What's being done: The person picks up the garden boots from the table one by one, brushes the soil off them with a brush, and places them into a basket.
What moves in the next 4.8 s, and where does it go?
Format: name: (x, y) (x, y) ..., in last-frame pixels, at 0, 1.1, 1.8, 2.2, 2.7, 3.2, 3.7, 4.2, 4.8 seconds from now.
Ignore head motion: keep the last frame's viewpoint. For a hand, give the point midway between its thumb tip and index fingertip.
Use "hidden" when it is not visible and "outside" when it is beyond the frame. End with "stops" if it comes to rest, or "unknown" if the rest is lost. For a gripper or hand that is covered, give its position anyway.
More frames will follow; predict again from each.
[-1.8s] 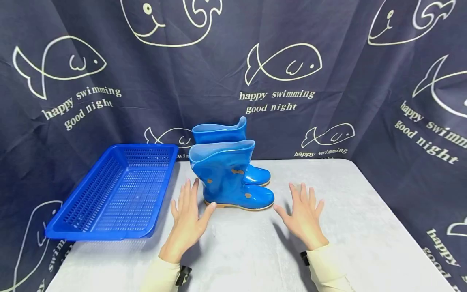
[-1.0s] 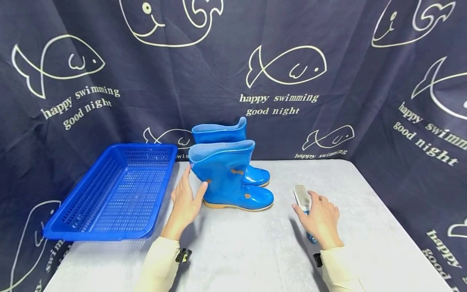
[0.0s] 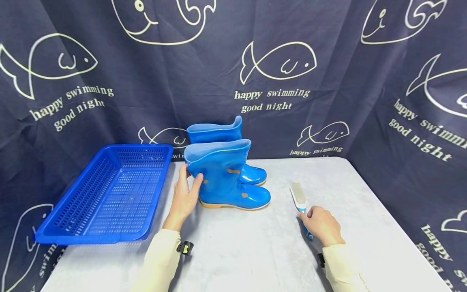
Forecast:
blue rubber garden boot: (222, 179) (222, 179) (228, 182) (234, 181) (239, 194) (244, 204) (241, 204) (231, 202) (227, 200)
white scrub brush with blue handle: (301, 204) (299, 205) (299, 201) (299, 202) (298, 199) (297, 199) (294, 193) (291, 190) (289, 190)
left hand: (200, 168) (199, 163) (208, 167) (217, 165) (220, 162) (226, 172) (221, 173) (209, 177) (206, 160)
right hand: (309, 219) (310, 221) (314, 211) (311, 213) (309, 211) (308, 210) (305, 201) (304, 199) (302, 200)

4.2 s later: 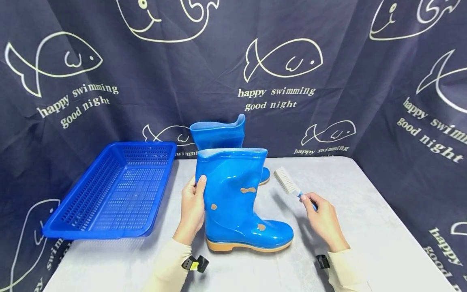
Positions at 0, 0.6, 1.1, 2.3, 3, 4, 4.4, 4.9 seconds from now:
blue rubber garden boot: (233, 201) (230, 199) (227, 195) (223, 198) stops
white scrub brush with blue handle: (294, 190) (292, 190) (286, 186) (263, 181) (259, 183) (253, 188) (253, 181) (254, 181)
left hand: (211, 176) (209, 159) (206, 155) (196, 159) stops
right hand: (307, 199) (305, 199) (300, 196) (277, 188) (273, 189) (268, 192) (267, 186) (269, 187)

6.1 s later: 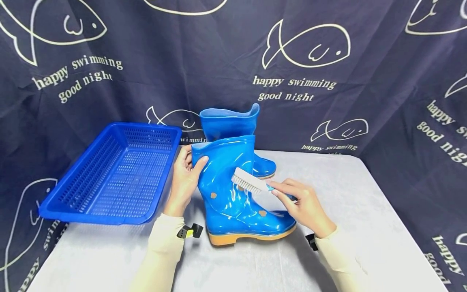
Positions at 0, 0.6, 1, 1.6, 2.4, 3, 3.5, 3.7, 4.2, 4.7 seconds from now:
white scrub brush with blue handle: (260, 185) (256, 195) (257, 209) (257, 221) (252, 213) (232, 202) (234, 204) (233, 201) (233, 212) (234, 216)
right hand: (276, 190) (271, 199) (272, 212) (271, 221) (268, 216) (248, 205) (250, 208) (249, 205) (248, 214) (249, 218)

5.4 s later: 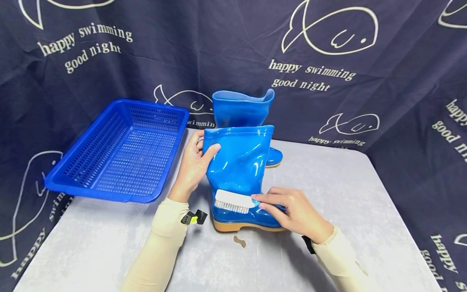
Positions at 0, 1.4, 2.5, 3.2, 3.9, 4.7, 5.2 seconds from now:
blue rubber garden boot: (239, 178) (247, 178) (249, 174) (249, 173) (253, 176) (260, 179) (256, 178)
white scrub brush with blue handle: (247, 201) (290, 191) (292, 206) (294, 206) (293, 223) (312, 207) (311, 206)
left hand: (219, 139) (229, 132) (235, 123) (235, 123) (243, 120) (266, 123) (246, 127)
right hand: (262, 204) (308, 197) (307, 210) (311, 213) (309, 227) (329, 216) (326, 215)

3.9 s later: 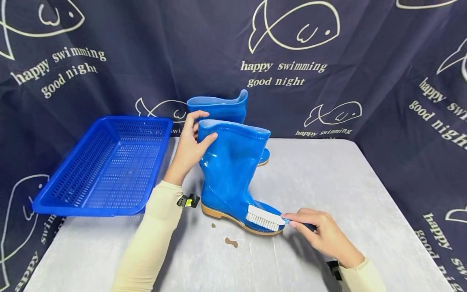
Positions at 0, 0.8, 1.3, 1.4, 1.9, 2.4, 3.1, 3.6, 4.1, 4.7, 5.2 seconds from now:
blue rubber garden boot: (231, 176) (238, 179) (236, 178) (237, 179) (249, 179) (255, 171) (258, 185) (258, 186) (267, 188) (264, 190) (265, 178)
white scrub brush with blue handle: (277, 219) (295, 201) (294, 200) (295, 200) (299, 198) (302, 197) (308, 195) (307, 196) (308, 196) (312, 188) (312, 180)
left hand: (216, 123) (238, 123) (221, 130) (223, 130) (240, 130) (243, 124) (258, 133) (243, 124) (261, 156) (278, 168) (272, 151)
right hand: (293, 221) (312, 208) (310, 207) (311, 207) (315, 207) (318, 205) (324, 205) (322, 204) (323, 205) (329, 198) (330, 189)

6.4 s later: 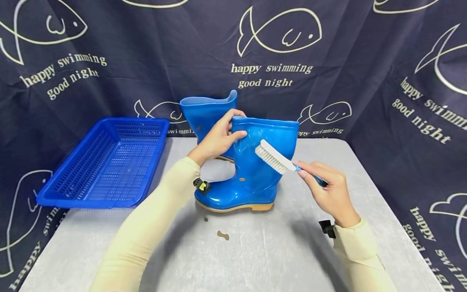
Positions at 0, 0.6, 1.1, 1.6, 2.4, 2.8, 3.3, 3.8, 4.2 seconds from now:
white scrub brush with blue handle: (286, 162) (275, 159) (260, 176) (262, 171) (261, 173) (258, 187) (255, 189) (252, 190) (249, 209)
right hand: (304, 170) (292, 167) (276, 180) (278, 178) (276, 180) (274, 189) (269, 192) (267, 195) (263, 211)

